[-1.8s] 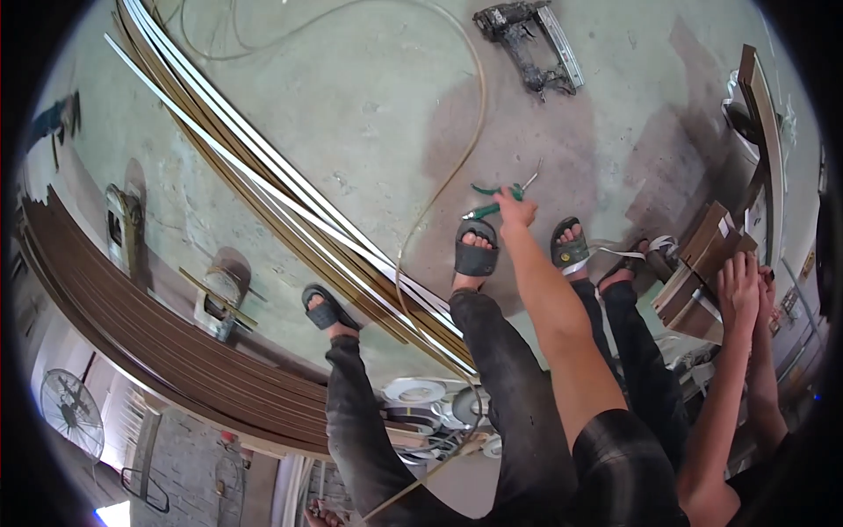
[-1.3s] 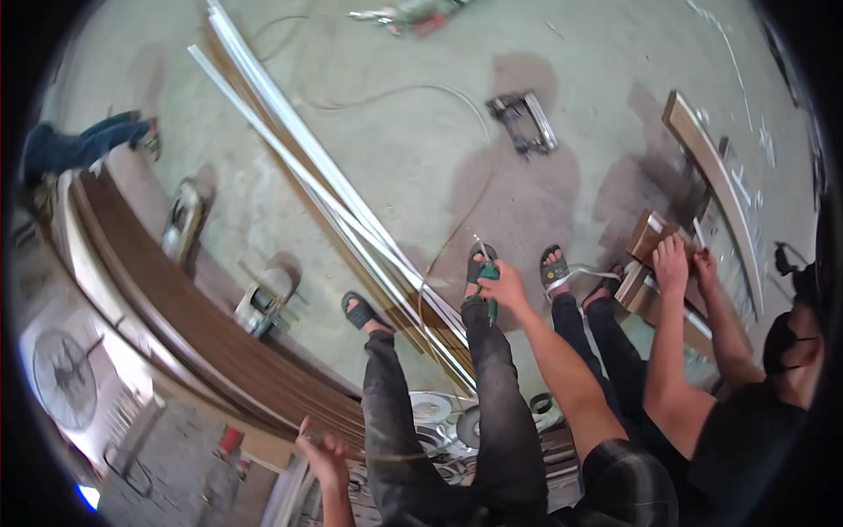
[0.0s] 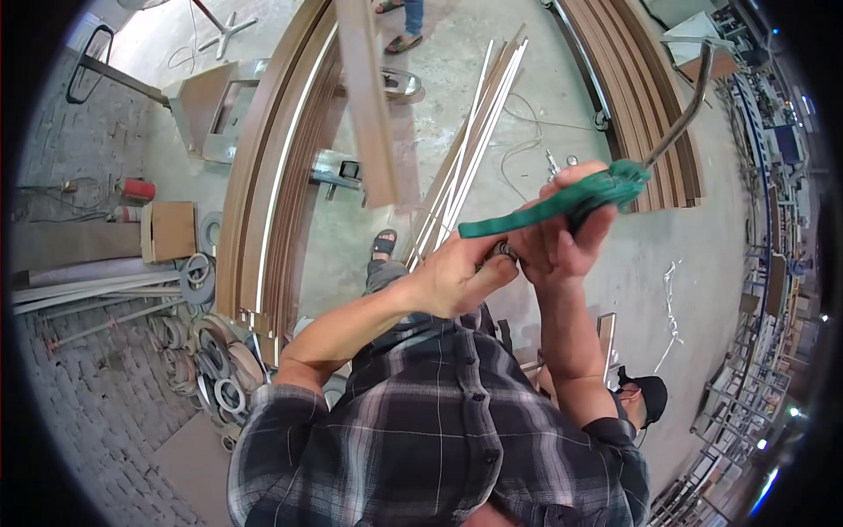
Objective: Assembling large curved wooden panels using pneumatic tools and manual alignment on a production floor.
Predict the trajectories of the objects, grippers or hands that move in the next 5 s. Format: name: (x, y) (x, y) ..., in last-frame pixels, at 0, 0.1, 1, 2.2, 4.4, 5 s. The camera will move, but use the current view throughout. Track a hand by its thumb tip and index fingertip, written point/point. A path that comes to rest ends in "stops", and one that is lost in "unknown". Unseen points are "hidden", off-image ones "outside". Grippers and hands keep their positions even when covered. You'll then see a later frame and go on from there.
green air blow gun: (606, 191) (604, 220) (381, 224) (283, 247) (363, 12) outside
thin translucent air hose: (507, 165) (504, 164) (498, 271) (418, 253) (426, 96) (424, 47)
left hand: (518, 272)/(522, 246) (514, 271)/(522, 254) (430, 282)/(441, 289) (349, 303)/(348, 303) (319, 237)/(314, 235) (311, 171)/(316, 179)
right hand: (617, 222)/(570, 176) (601, 249)/(567, 199) (393, 217)/(365, 223) (288, 256)/(298, 243) (357, 16)/(366, 16) outside

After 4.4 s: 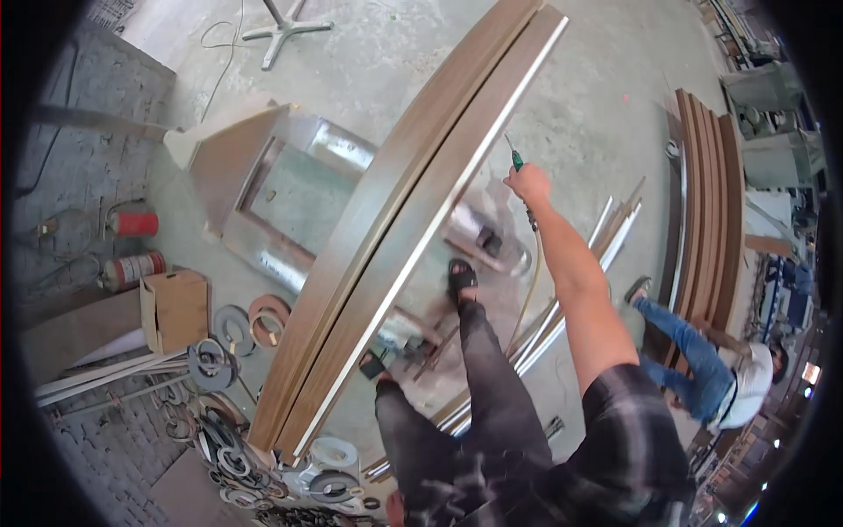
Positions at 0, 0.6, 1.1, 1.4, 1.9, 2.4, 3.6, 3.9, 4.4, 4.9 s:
green air blow gun: (518, 161) (559, 53) (541, 161) (477, 361) (550, 486) (570, 520) (561, 403) stops
thin translucent air hose: (531, 290) (545, 216) (523, 326) (576, 354) (394, 370) (417, 367) (462, 391) (463, 378) (462, 391) (462, 391)
left hand: (399, 476)/(389, 466) (402, 426)/(402, 423) (410, 465)/(412, 458) (479, 422)/(473, 410) (491, 515)/(486, 507) outside/(475, 524) (517, 450)/(515, 447) (551, 433)/(554, 422) (431, 475)/(422, 463) (431, 466)/(423, 455)
right hand: (511, 172)/(522, 175) (553, 60)/(562, 66) (482, 327)/(459, 315) (463, 371)/(451, 371) (551, 500)/(546, 489) (570, 523)/(573, 512) (520, 429)/(519, 425) (529, 429)/(527, 426) (537, 416)/(544, 411) (488, 381)/(494, 383)

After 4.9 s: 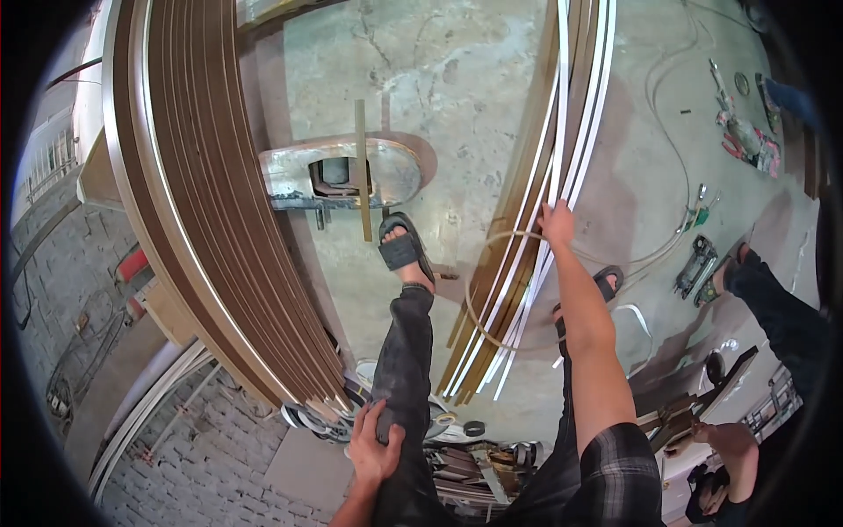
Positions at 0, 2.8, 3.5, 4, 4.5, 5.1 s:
long brown trim strip: (548, 211) hidden (288, 418) (327, 421) (314, 470) (219, 422)
left hand: (398, 425)/(382, 401) outside/(134, 519) (291, 497)/(289, 497) (319, 473)/(322, 475) (376, 459)/(371, 461) (358, 487)/(360, 488)

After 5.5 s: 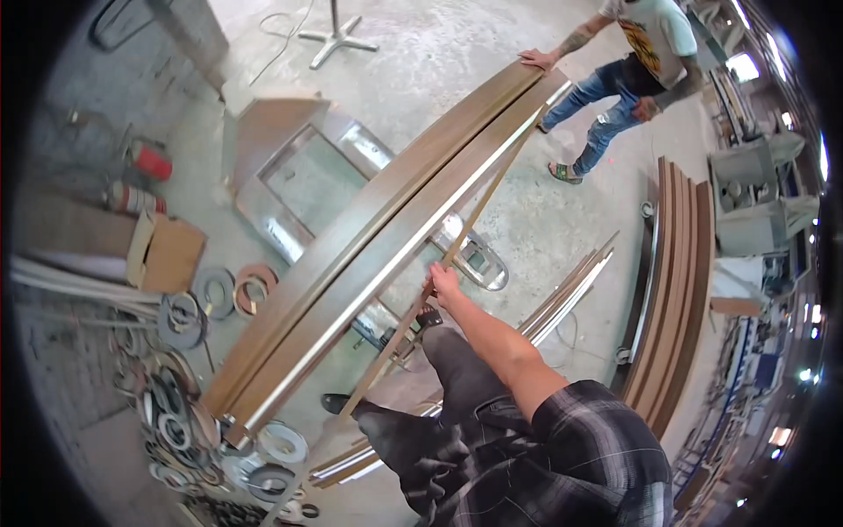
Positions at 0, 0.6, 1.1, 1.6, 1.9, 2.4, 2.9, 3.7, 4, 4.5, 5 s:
long brown trim strip: (395, 343) (405, 284) (382, 344) (362, 390) (343, 424) (382, 416) (449, 315) (460, 261) (418, 276) (352, 332) (321, 352)
left hand: outside (284, 437)/(276, 436) (316, 441)/(309, 440) outside unknown
right hand: (432, 264)/(433, 270) (462, 287)/(461, 288) (406, 342)/(408, 349) (402, 305)/(407, 308) (384, 327)/(384, 337) (479, 236)/(471, 236) (547, 141)/(546, 141) (510, 177)/(504, 178) (478, 197)/(474, 198) (436, 259)/(436, 249) (367, 320)/(352, 309)

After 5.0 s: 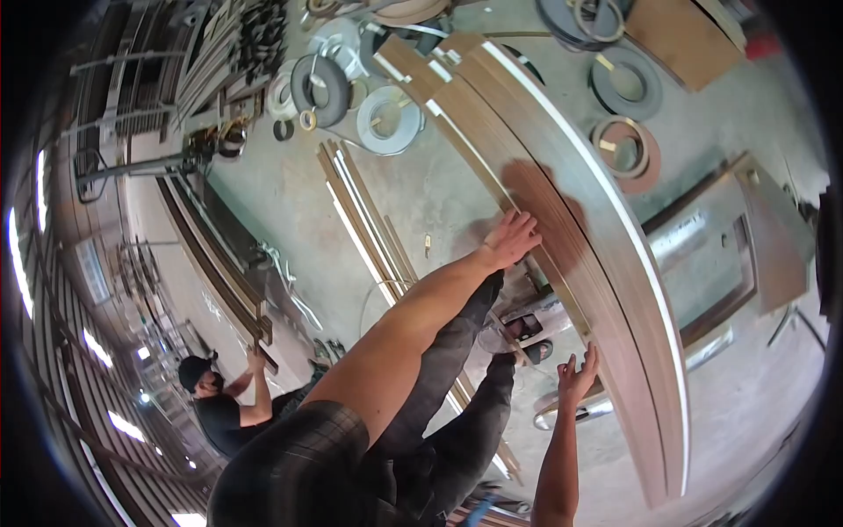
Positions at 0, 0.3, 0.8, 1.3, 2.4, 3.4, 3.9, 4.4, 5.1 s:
long brown trim strip: (549, 274) (549, 260) (544, 257) (508, 281) (464, 241) (410, 137) (230, 342) hidden hidden
left hand: (520, 260)/(539, 237) (519, 244)/(538, 224) (522, 210)/(523, 199) (444, 123)/(425, 108) (403, 103)/(405, 88) (374, 99)/(377, 100) (159, 287)/(181, 290) unknown
right hand: (575, 358)/(594, 344) (574, 336)/(588, 318) (563, 349)/(573, 332) (530, 354)/(535, 352) (504, 358)/(510, 354) (427, 175)/(444, 142) (295, 373)/(285, 367) unknown

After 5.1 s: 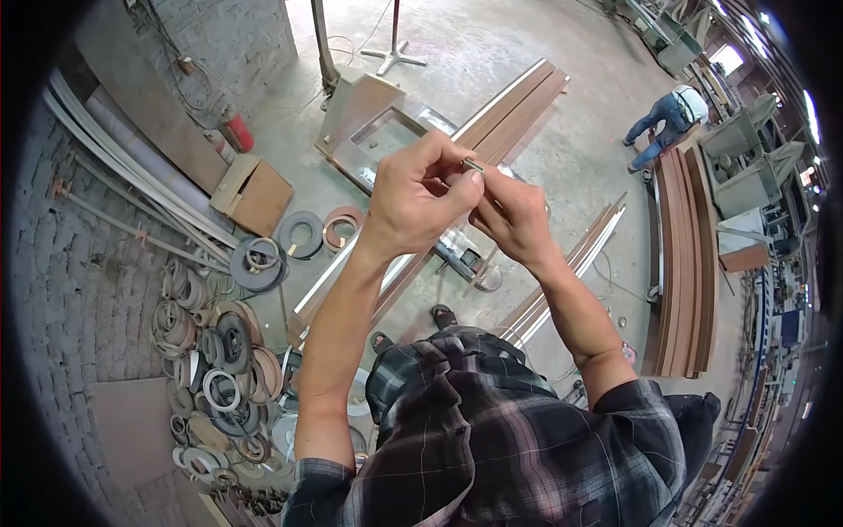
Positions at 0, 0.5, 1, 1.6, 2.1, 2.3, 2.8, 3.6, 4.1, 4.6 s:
long brown trim strip: (473, 166) (461, 162) (435, 162) (376, 216) (337, 247) (336, 259) (378, 281) (383, 281) stops
left hand: (474, 179)/(468, 164) (453, 174)/(444, 162) (435, 176)/(427, 177) (372, 243)/(364, 241) (337, 269)/(342, 267) (375, 265)/(377, 263) (426, 232)/(431, 230) stops
right hand: (476, 191)/(463, 159) (465, 185)/(454, 153) (441, 186)/(429, 157) (385, 220)/(374, 206) (324, 254)/(307, 247) (314, 281)/(299, 279) (335, 331)/(325, 331) (345, 331)/(338, 334) stops

